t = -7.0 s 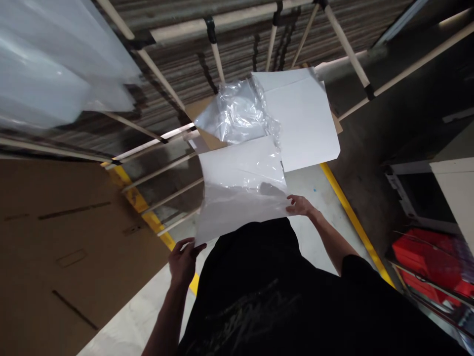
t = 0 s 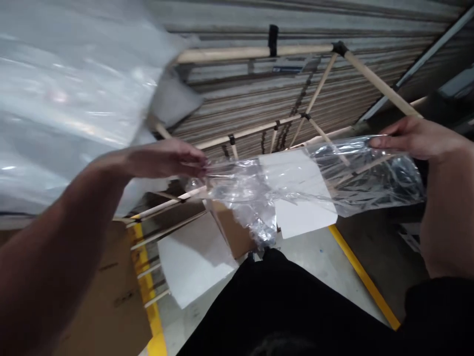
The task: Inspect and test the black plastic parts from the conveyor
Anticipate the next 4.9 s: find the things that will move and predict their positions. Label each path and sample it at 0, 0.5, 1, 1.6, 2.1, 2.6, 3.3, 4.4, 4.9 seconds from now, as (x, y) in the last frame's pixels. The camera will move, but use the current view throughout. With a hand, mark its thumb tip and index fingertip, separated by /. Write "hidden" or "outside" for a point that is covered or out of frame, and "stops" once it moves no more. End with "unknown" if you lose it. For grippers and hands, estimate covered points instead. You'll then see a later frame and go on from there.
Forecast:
clear plastic bag: (311, 183) (288, 200) (225, 255) (286, 248) (298, 246) (314, 247) (289, 233) (251, 242) (251, 224)
left hand: (192, 129)/(191, 144) (91, 148)/(95, 154) unknown
right hand: (388, 117)/(377, 147) (398, 142)/(400, 162) (335, 164)/(338, 185) (384, 267)/(336, 237) (311, 249)/(327, 246) (323, 258)/(325, 233) (300, 268)/(299, 265) (299, 268)/(294, 272) unknown

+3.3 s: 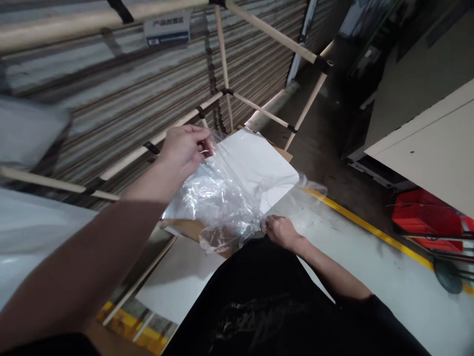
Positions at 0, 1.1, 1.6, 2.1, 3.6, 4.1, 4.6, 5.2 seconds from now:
clear plastic bag: (237, 203) (216, 231) (212, 217) (209, 206) (209, 205) hidden hidden (231, 216)
white paper sheet: (259, 168) (259, 168) (259, 168) (259, 168) (291, 164) (258, 210) (258, 208) (269, 199)
left hand: (218, 137)/(212, 139) (190, 273)/(190, 261) unknown

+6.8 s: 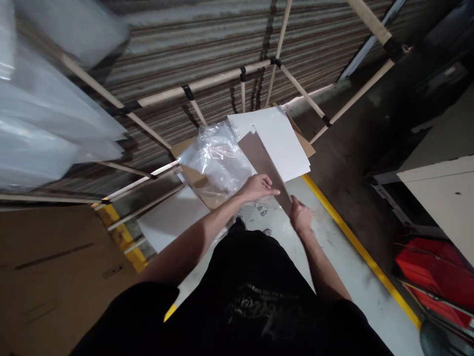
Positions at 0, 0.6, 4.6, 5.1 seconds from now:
clear plastic bag: (226, 170) (226, 188) hidden outside
white paper sheet: (267, 170) (275, 196) hidden outside
left hand: (272, 194)/(268, 186) (249, 177)/(249, 178) unknown
right hand: (295, 206)/(291, 196) (328, 241)/(321, 226) unknown

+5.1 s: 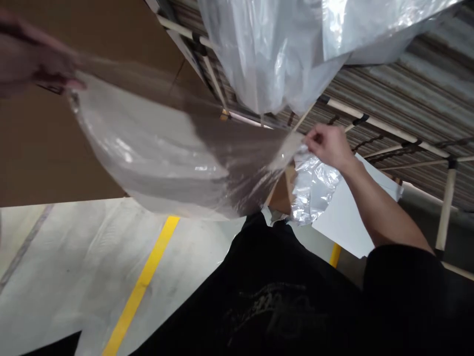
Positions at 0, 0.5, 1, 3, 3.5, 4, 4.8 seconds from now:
clear plastic bag: (185, 148) (225, 149) (232, 170) (237, 169) stops
white paper sheet: (181, 158) (225, 149) (232, 169) (238, 167) stops
clear plastic bag: (315, 188) (315, 188) (315, 188) (323, 185) (322, 180) (345, 187) (451, 168)
right hand: (304, 135)/(308, 141) (273, 175)/(272, 178) (252, 199)/(252, 196) (339, 205)/(337, 206) (334, 199)/(331, 199) (345, 206)/(352, 206) (456, 220)/(430, 207)

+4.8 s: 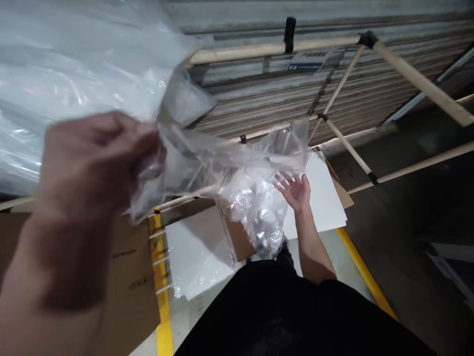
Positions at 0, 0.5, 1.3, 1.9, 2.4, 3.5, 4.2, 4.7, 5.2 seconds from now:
clear plastic bag: (226, 163) (242, 206) (255, 217) (235, 223) (246, 243) (252, 224) (254, 222) (254, 222) (247, 190)
left hand: (173, 136)/(162, 156) (202, 203)/(212, 213) (253, 193)/(258, 187) (242, 180)/(228, 181) (211, 269)/(228, 182) (181, 203)/(181, 205) unknown
right hand: (299, 173)/(289, 174) (231, 177)/(248, 190) unknown

